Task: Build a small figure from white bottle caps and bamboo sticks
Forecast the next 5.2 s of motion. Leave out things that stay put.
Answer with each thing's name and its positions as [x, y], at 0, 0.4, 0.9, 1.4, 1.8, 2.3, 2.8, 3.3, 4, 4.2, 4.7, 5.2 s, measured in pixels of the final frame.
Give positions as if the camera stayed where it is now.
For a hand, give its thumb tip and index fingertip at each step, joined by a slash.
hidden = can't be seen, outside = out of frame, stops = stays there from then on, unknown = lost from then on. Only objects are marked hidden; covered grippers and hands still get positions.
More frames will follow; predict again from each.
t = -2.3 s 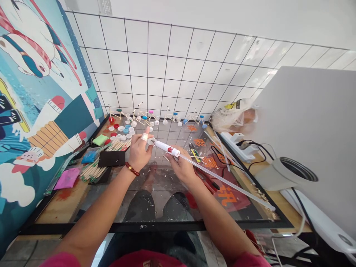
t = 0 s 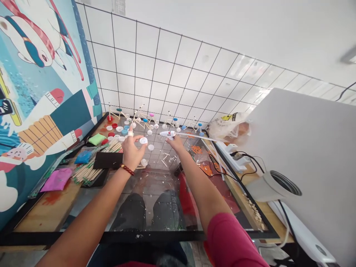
white bottle cap: hidden [149, 142] [164, 149] [164, 153] [165, 153] [164, 154] [164, 154] [164, 154] [165, 153] [164, 153] [165, 156] [169, 151]
white bottle cap: [144, 162] [144, 162] [146, 163] [147, 155] [156, 152] [159, 153] [159, 153] [160, 153] [160, 152] [157, 152] [155, 153] [161, 149]
right hand: [166, 139]/[169, 137] [159, 150]/[161, 142] [162, 153]/[164, 145] [163, 157]/[165, 149] [165, 157]/[165, 149] [164, 158]/[163, 150] [164, 158]/[163, 150] [164, 159]/[162, 150] [164, 157]/[164, 149] [163, 158]/[164, 150] [162, 160]/[162, 151] [165, 157]/[167, 148]

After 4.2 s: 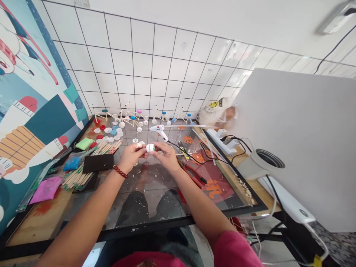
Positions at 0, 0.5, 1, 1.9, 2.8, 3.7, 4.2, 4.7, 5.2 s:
left hand: [150, 149]/[147, 148] [150, 150]/[146, 149] [151, 147]/[148, 146] [151, 148]/[148, 151] [150, 153]/[144, 161] [154, 148]/[152, 155] [155, 154]/[153, 147] stops

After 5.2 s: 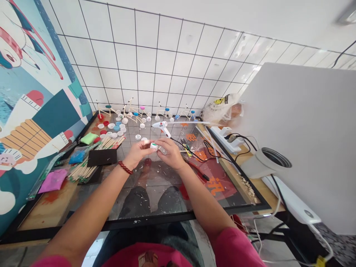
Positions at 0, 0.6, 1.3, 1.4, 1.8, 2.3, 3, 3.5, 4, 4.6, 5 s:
white bottle cap: [155, 146] [151, 151] [151, 152] [151, 152] [150, 152] [151, 146] [150, 150] [150, 151] [150, 151] [154, 145] [153, 145]
white bottle cap: [152, 147] [150, 152] [150, 154] [150, 154] [150, 153] [149, 147] [149, 152] [150, 153] [150, 152] [152, 146] [151, 145]
left hand: [156, 149]/[155, 142] [153, 156]/[153, 150] [153, 158]/[152, 151] [153, 158]/[152, 151] [153, 157]/[152, 151] [151, 150]/[148, 144] [152, 155]/[152, 149] [151, 155]/[151, 153] [152, 155]/[152, 151] [151, 148]/[151, 142] [151, 148]/[151, 142]
right hand: [158, 150]/[153, 144] [152, 155]/[149, 149] [152, 155]/[149, 151] [152, 155]/[149, 151] [152, 155]/[149, 150] [152, 151]/[153, 152] [152, 154]/[149, 148] [153, 154]/[148, 150] [153, 154]/[149, 149] [153, 151]/[153, 143] [151, 152]/[154, 143]

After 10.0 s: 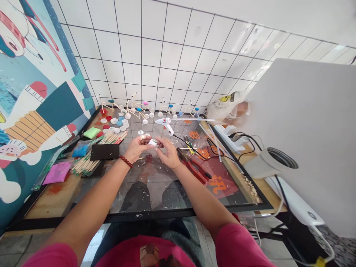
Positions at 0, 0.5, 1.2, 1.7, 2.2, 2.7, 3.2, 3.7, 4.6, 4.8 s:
white hot glue gun: [165, 122] [165, 122] [165, 122] [165, 122] [163, 119] [159, 139] [155, 141] stops
white bottle cap: [155, 143] [155, 143] [157, 144] [145, 134] [138, 130] [140, 130] [142, 131] stops
white bottle cap: [151, 142] [152, 143] [154, 144] [142, 133] [136, 131] [137, 132] [140, 133] stops
left hand: [154, 147]/[152, 139] [158, 148]/[155, 141] [159, 150]/[156, 142] [144, 134]/[142, 134] [136, 134]/[133, 131] [139, 134]/[136, 130] [142, 137]/[138, 133] stops
right hand: [155, 148]/[154, 139] [157, 145]/[154, 141] [158, 144]/[155, 142] [169, 130]/[171, 131] [159, 123]/[161, 122] [159, 146]/[159, 139] [157, 147]/[156, 141] stops

